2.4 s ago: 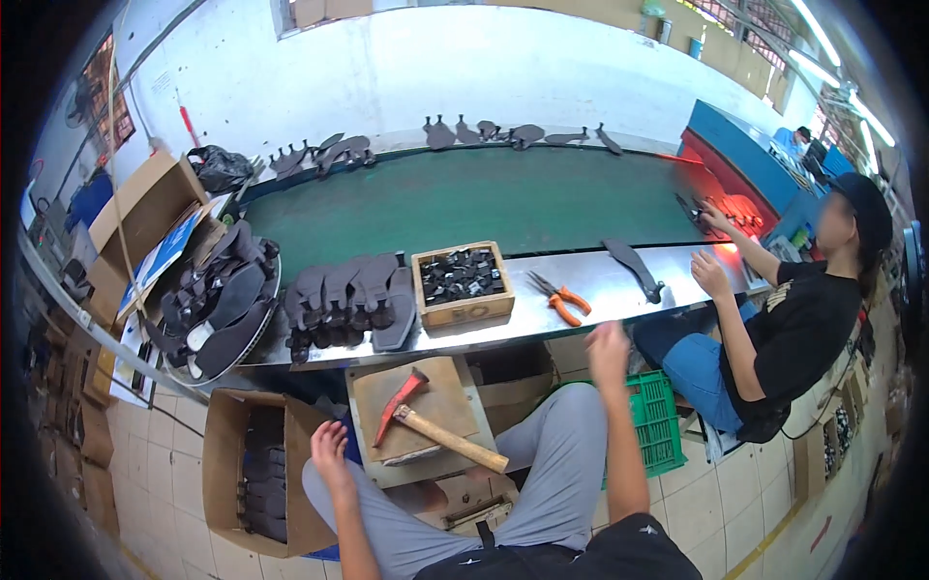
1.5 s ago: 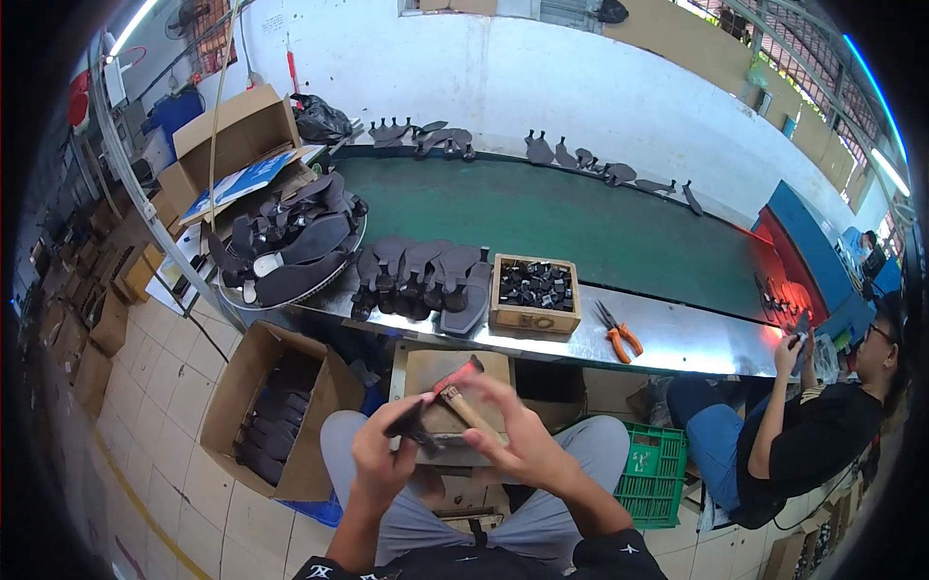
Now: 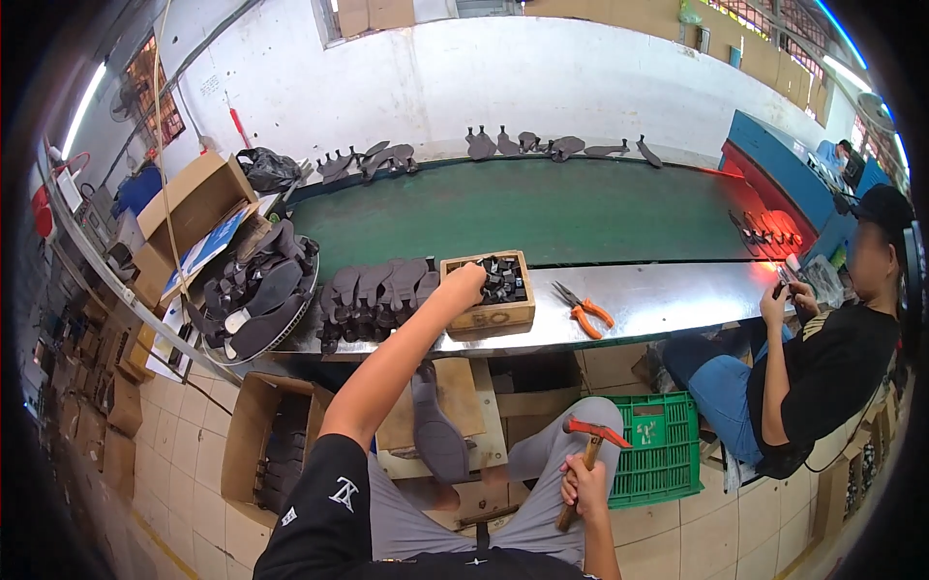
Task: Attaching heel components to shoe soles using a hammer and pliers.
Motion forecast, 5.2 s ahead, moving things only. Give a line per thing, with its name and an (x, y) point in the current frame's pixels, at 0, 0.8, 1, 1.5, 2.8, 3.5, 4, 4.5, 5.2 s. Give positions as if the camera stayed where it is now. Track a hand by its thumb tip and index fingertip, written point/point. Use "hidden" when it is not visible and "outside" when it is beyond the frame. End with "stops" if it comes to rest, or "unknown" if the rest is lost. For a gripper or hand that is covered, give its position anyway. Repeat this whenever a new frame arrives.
red-headed hammer with wooden handle: (589, 452) (555, 398) (519, 407) (508, 387) (454, 353) (422, 377) (421, 385) (422, 384) (429, 390)
dark heeled shoe sole: (433, 423) (433, 423) (433, 423) (433, 423) (443, 428) (450, 441) stops
small black heel tip with pin: hidden (469, 399) (439, 425) (456, 420) (420, 375) (410, 389) (423, 382) stops
left hand: (474, 298)/(475, 290) (452, 402)/(456, 390) (425, 434)/(426, 418) (448, 432)/(427, 398) (426, 382)/(421, 370) (425, 392)/(420, 377) (425, 393)/(426, 381) (425, 396)/(427, 384) (431, 401)/(422, 379)
right hand: (570, 456)/(568, 471) (500, 418)/(498, 392) (459, 440)/(455, 407) (461, 414)/(466, 410) (433, 379)/(431, 367) (430, 390)/(429, 373) (440, 404)/(430, 376) (436, 402)/(432, 376) (446, 411)/(443, 388)

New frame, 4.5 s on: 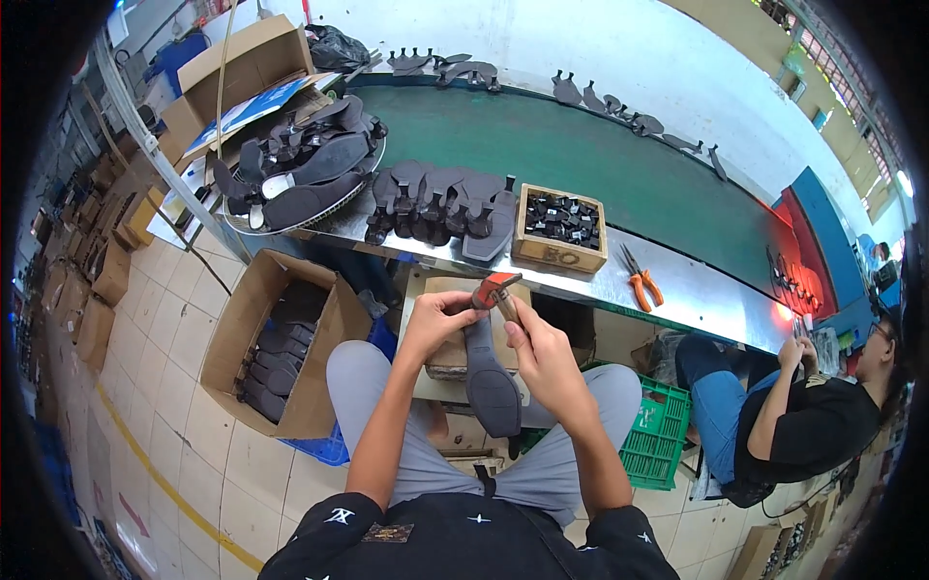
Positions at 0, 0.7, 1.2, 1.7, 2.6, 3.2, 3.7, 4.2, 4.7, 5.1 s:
red-headed hammer with wooden handle: (505, 302) (515, 311) (520, 310) (526, 311) (550, 343) (541, 302) (483, 337) stops
dark heeled shoe sole: (488, 368) (487, 370) (486, 371) (487, 375) (480, 370) (493, 415) (481, 478) (488, 532) (493, 531) (496, 507)
small black heel tip with pin: (479, 302) (479, 304) (479, 307) (483, 308) (492, 336) (498, 358) (497, 426) (552, 502) (539, 484) (520, 452)
left hand: (478, 315)/(481, 303) (484, 322)/(478, 297) (480, 320)/(479, 301) (481, 320)/(483, 301) (473, 344)/(448, 284) (490, 370)/(497, 352) (497, 443)/(497, 459) (527, 516)/(534, 524) (520, 509)/(520, 514) (516, 476)/(506, 483)
right hand: (511, 325)/(511, 296) (520, 337)/(519, 311) (515, 339)/(517, 312) (519, 344)/(525, 311) (523, 378)/(535, 329) (544, 321)/(556, 280) (499, 398)/(490, 377) (553, 510)/(539, 490) (548, 481)/(527, 459) (543, 445)/(500, 448)

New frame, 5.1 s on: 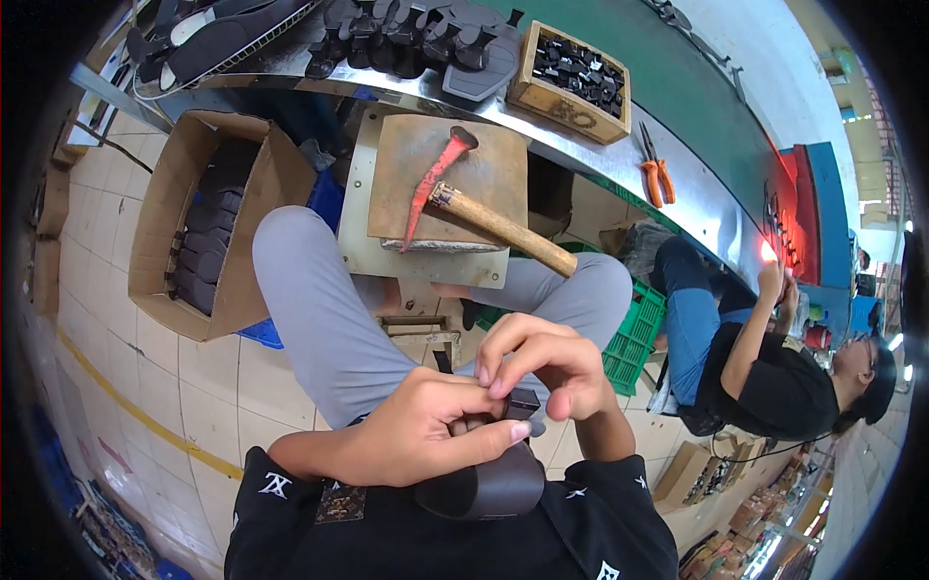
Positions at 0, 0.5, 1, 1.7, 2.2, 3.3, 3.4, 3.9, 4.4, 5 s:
red-headed hammer with wooden handle: (467, 207) (467, 207) (467, 207) (458, 208) (571, 160) (659, 284) (637, 298) (595, 300) (595, 295) (611, 308)
dark heeled shoe sole: (486, 476) (481, 459) (490, 480) (491, 451) (478, 225) outside outside hidden hidden hidden
dark heeled shoe sole: hidden (717, 205) (717, 205) (717, 205) (717, 205) (717, 205) (717, 205) (717, 205) (711, 201) (587, 178)
small black heel tip with pin: (523, 402) (509, 386) (516, 412) (513, 379) (453, 141) hidden hidden hidden hidden hidden
left hand: (515, 436)/(496, 434) (508, 416)/(504, 413) (515, 443)/(528, 430) (523, 414)/(518, 404) (456, 155)/(448, 136) outside outside (574, 39)/(584, 10) (703, 244)/(711, 222) (596, 124)/(604, 122)
right hand: (569, 415)/(492, 390) (557, 423)/(475, 392) (573, 416)/(491, 429) (487, 254)/(512, 201) (570, 248)/(582, 204) (639, 313)/(626, 302) (619, 322)/(606, 313) (586, 322)/(573, 316) (581, 314)/(566, 306) (599, 330)/(583, 323)

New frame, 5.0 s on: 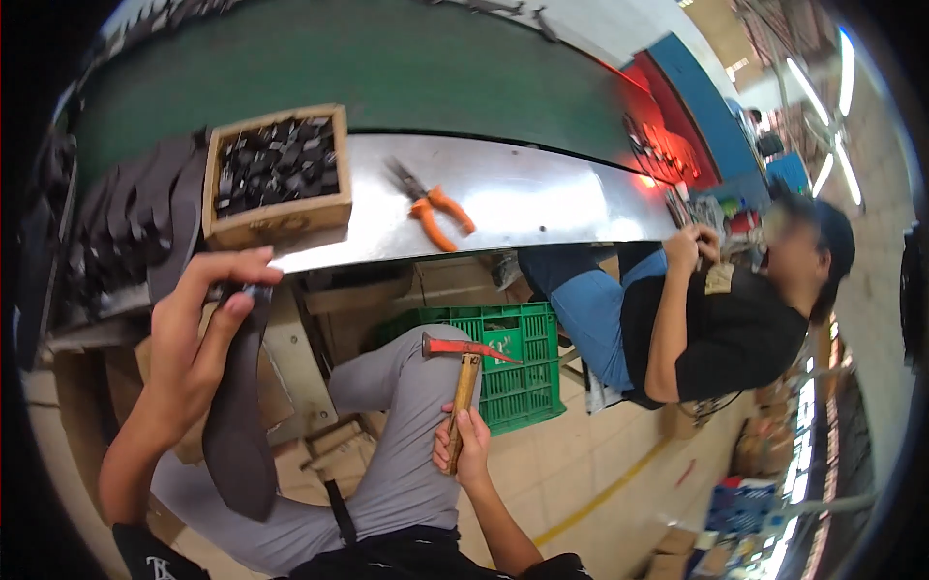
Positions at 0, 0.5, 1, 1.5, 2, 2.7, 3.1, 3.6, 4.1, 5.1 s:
red-headed hammer with wooden handle: (466, 381) (474, 386) (474, 393) (468, 380) (460, 372) (447, 359) (452, 369) (396, 469) (394, 534) (332, 466)
dark heeled shoe sole: (239, 406) (220, 372) (225, 402) (233, 435) stops
small black heel tip with pin: hidden hidden hidden hidden hidden hidden hidden (246, 393) (287, 534) (252, 483)
left hand: (243, 294)/(253, 279) (219, 376)/(218, 372) (187, 378)/(188, 369) (219, 313)/(212, 302) (259, 178)/(273, 158) (237, 162)/(242, 147) (239, 125)/(233, 128) (225, 388)/(233, 352) (295, 562)/(244, 536) (252, 508)/(249, 503)
right hand: (463, 411)/(445, 409) (490, 424)/(471, 427) (493, 431)/(470, 436) (471, 404)/(457, 410) (450, 396)/(437, 401) (432, 384)/(420, 389) (432, 398)/(422, 399) (340, 490)/(315, 441) (315, 540)/(299, 501) (272, 488)/(276, 473)

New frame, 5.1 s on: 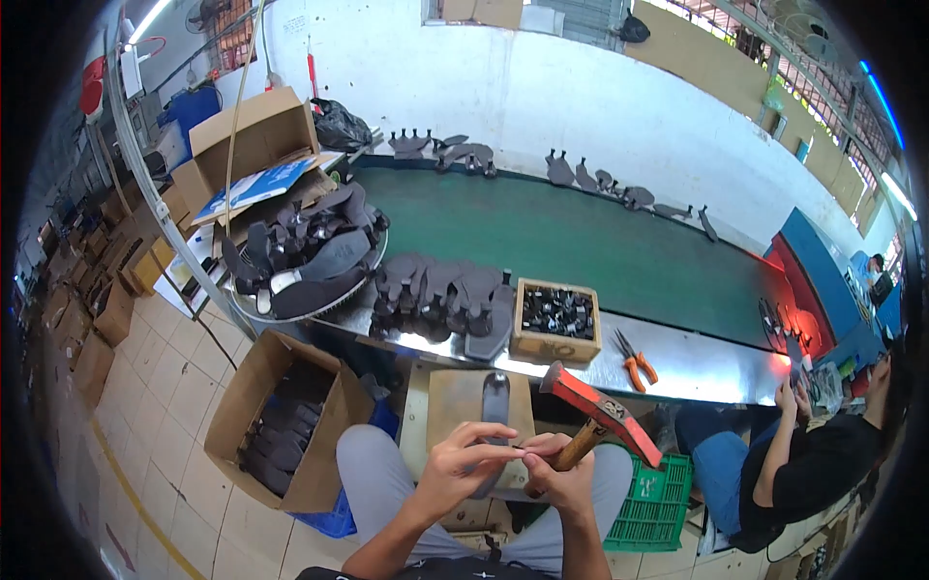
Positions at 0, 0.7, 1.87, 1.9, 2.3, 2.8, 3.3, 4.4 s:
red-headed hammer with wooden handle: (591, 431) (507, 364) (510, 393) (511, 391) (517, 397) (538, 396) (584, 410) (580, 368)
dark heeled shoe sole: (492, 423) (489, 448) (483, 448) (481, 448) (487, 448) (494, 452) (499, 543) outside
small black heel tip with pin: (517, 448) (488, 383) (488, 386) (487, 386) (489, 385) (489, 392) (501, 495) (443, 542)
left hand: (503, 464)/(517, 452) (494, 394)/(490, 376) (492, 400)/(489, 380) (491, 402)/(488, 378) (498, 414)/(457, 350) (488, 403)/(485, 382) (506, 511)/(493, 511) (455, 557)/(465, 556)
right hand: (524, 457)/(529, 452) (503, 387)/(504, 372) (519, 434)/(525, 398) (518, 435)/(524, 398) (528, 437)/(533, 404) (536, 438)/(543, 399) (580, 443)/(593, 416) (582, 397)/(596, 374)

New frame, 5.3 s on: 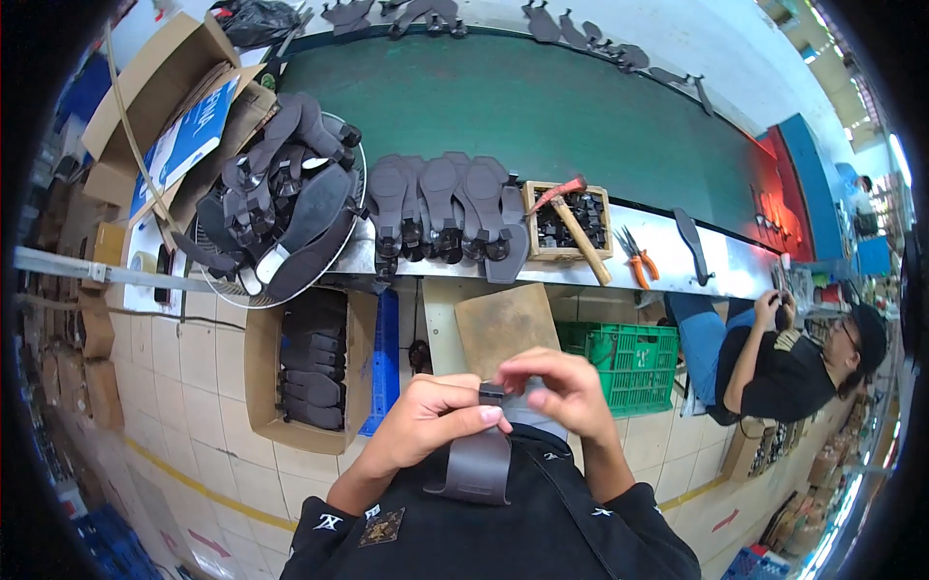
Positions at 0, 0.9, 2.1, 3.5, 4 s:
dark heeled shoe sole: (479, 457) (409, 554) (467, 275) (359, 316) (352, 322)
small black heel tip with pin: (491, 393) (477, 545) (463, 353) hidden hidden
left hand: (490, 409)/(499, 419) (449, 559)/(457, 562) (482, 349)/(472, 342) (371, 348)/(374, 320) (357, 341)/(362, 317)
right hand: (522, 396)/(505, 370) (478, 558)/(477, 528) (548, 310)/(509, 284) (392, 247)/(405, 217) (440, 316)/(436, 307)

